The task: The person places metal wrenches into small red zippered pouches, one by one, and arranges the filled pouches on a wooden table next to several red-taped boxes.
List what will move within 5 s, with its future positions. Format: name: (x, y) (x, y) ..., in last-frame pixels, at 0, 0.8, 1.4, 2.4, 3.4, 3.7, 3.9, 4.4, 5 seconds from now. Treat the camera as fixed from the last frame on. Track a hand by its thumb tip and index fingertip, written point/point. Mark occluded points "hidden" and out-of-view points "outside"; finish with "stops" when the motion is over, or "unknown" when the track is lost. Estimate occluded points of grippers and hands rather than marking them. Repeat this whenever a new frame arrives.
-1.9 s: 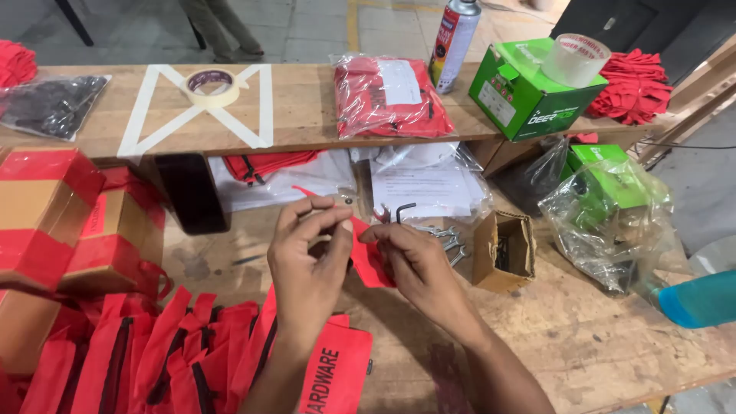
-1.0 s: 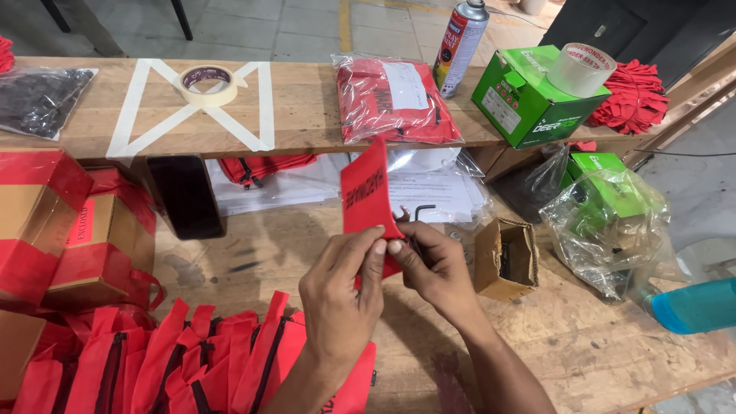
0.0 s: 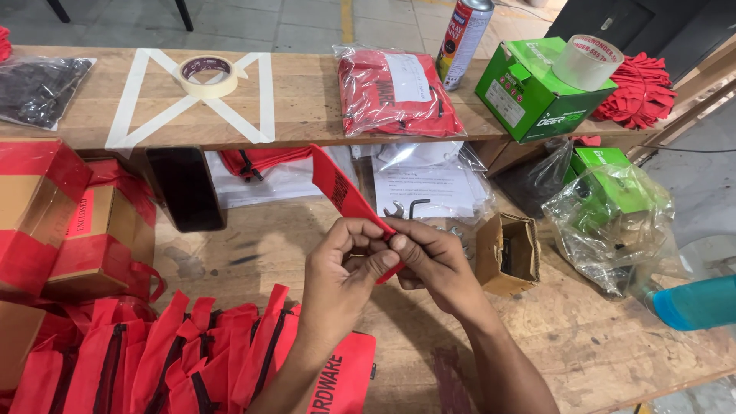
red zippered HARDWARE pouch: (351, 205) (386, 203) (402, 223) (369, 224) (359, 251) (360, 261) (360, 264) (369, 287) (367, 271)
metal wrench with black hex key: (404, 210) hidden hidden (402, 231) (405, 248) (412, 251) (415, 250) (409, 252) (405, 248)
left hand: (395, 253)/(383, 234) (386, 253)/(380, 244) (383, 267)/(380, 252) (378, 266)/(372, 253) (363, 273)/(360, 269) (338, 270)/(350, 265) (332, 275)/(346, 268) (362, 289)/(362, 285) (367, 275)/(354, 270)
right hand: (400, 240)/(379, 224) (426, 212)/(418, 220) (449, 222)/(421, 223) (393, 268)/(385, 242) (402, 283)/(392, 270) (408, 286)/(398, 274) (410, 286)/(399, 275) (409, 290)/(387, 272) (404, 284)/(388, 267)

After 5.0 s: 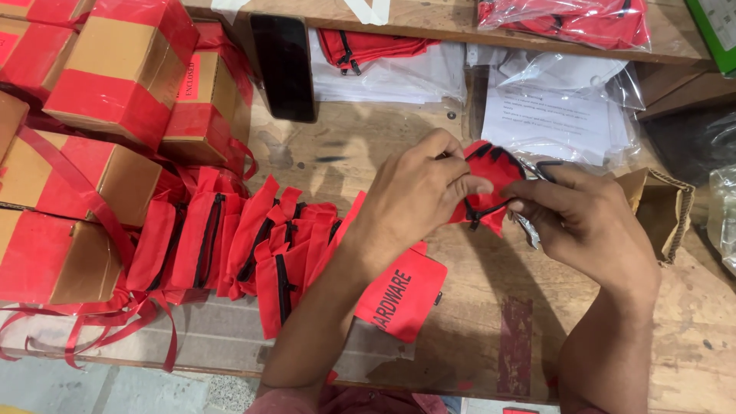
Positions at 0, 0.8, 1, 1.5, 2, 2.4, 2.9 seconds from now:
red zippered HARDWARE pouch: (483, 186) (467, 199) (460, 183) (447, 158) (440, 146) (458, 157) (450, 150)
metal wrench with black hex key: (543, 170) (525, 164) (490, 178) hidden hidden hidden hidden
left hand: (483, 191)/(468, 182) (444, 205)/(449, 197) (445, 196)/(457, 185) (456, 193)/(476, 164) (459, 188)/(483, 153) (465, 196)/(482, 167) (475, 198)/(494, 154)
right hand: (524, 213)/(512, 188) (527, 181)/(538, 130) (509, 197)/(498, 175) (497, 195)/(492, 189) (484, 184)/(478, 182) (495, 187)/(491, 186) (493, 178)/(482, 185)

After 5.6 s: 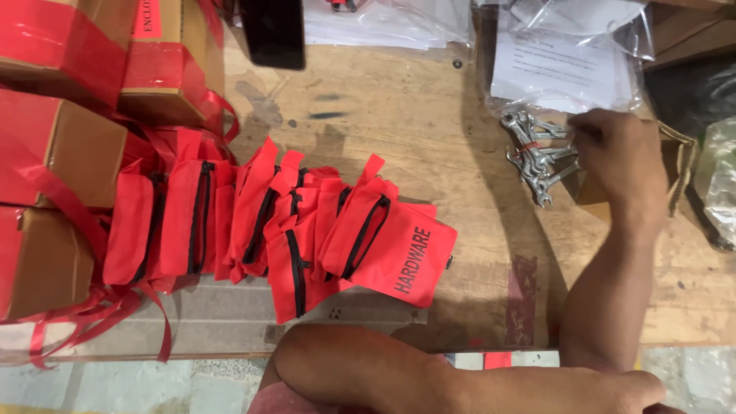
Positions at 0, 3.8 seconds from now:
left hand: outside (586, 390)/(578, 384)
right hand: (572, 133)/(570, 118) (485, 251)/(479, 232)

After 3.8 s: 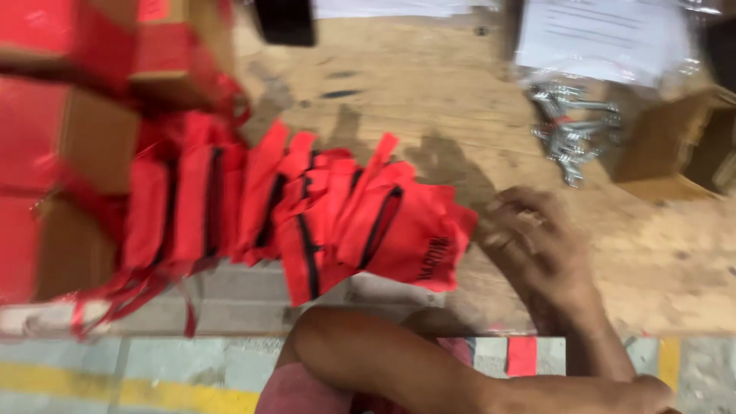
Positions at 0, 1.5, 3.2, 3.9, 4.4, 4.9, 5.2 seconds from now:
metal wrench with black hex key: hidden hidden hidden (656, 97) (568, 88) (587, 93) (583, 95)
left hand: (619, 384)/(610, 378) outside (578, 173)/(597, 166) outside outside outside outside
right hand: (511, 234)/(504, 215) (658, 87)/(662, 80) (670, 145)/(669, 137) (654, 98)/(658, 45) (563, 90)/(545, 75) (593, 97)/(569, 84) (590, 100)/(565, 82)

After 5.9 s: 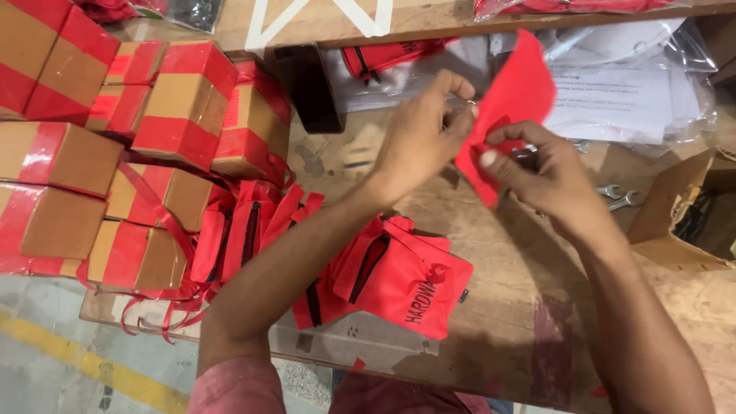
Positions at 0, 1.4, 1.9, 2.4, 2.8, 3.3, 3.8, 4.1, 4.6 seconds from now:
red zippered HARDWARE pouch: (508, 115) (436, 184) (451, 170) (443, 203) (445, 197) (441, 190) (453, 195) (446, 197) (449, 200)
metal wrench with black hex key: hidden (508, 167) (556, 142) (502, 168) (517, 169) (506, 178) (553, 161) (497, 180) (470, 203)
left hand: (469, 106)/(465, 95) (451, 201)/(456, 172) (446, 244)/(455, 221) (468, 218)/(456, 209) (465, 219)/(463, 212) (466, 207)/(464, 192) (461, 203)/(461, 185) (461, 202)/(462, 185) (446, 195)/(453, 179)
right hand: (489, 160)/(488, 146) (483, 163)/(474, 177) (516, 135)/(510, 151) (487, 174)/(488, 178) (496, 175)/(497, 177) (486, 187)/(483, 189) (564, 114)/(537, 135) (527, 134)/(518, 145) (495, 177)/(496, 139)

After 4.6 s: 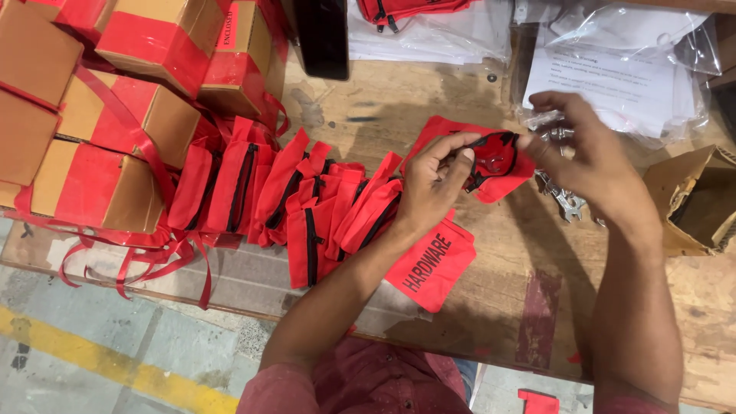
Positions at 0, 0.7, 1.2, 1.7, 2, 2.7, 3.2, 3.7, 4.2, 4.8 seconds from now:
red zippered HARDWARE pouch: (471, 159) (479, 171) (453, 187) (400, 228) (425, 227) (417, 145) (267, 90) (288, 119) stops
stack of red zippered pouches: (370, 210) (370, 210) (370, 210) (385, 222) (420, 230) (406, 138) (255, 90) (260, 108) stops
stack of red zippered pouches: (305, 205) (305, 205) (305, 205) (305, 205) (305, 205) (305, 205) (305, 205) (315, 214) (351, 212) (286, 196)
left hand: (470, 153)/(477, 138) (467, 167)/(473, 143) (369, 160)/(362, 141) (379, 245)/(360, 195) (432, 258)/(408, 206) (361, 251)/(358, 216) (324, 280)/(278, 245) (322, 248)/(320, 214) (331, 244)/(282, 198) (264, 211)/(208, 199)
right hand: (530, 138)/(539, 98) (499, 209)/(531, 98) (465, 226)/(491, 205) (403, 280)/(426, 240) (415, 280)/(422, 235) (463, 162)/(456, 123) (287, 118)/(287, 100) (367, 166)/(367, 127) (377, 215)/(385, 187) (310, 193)/(324, 151)

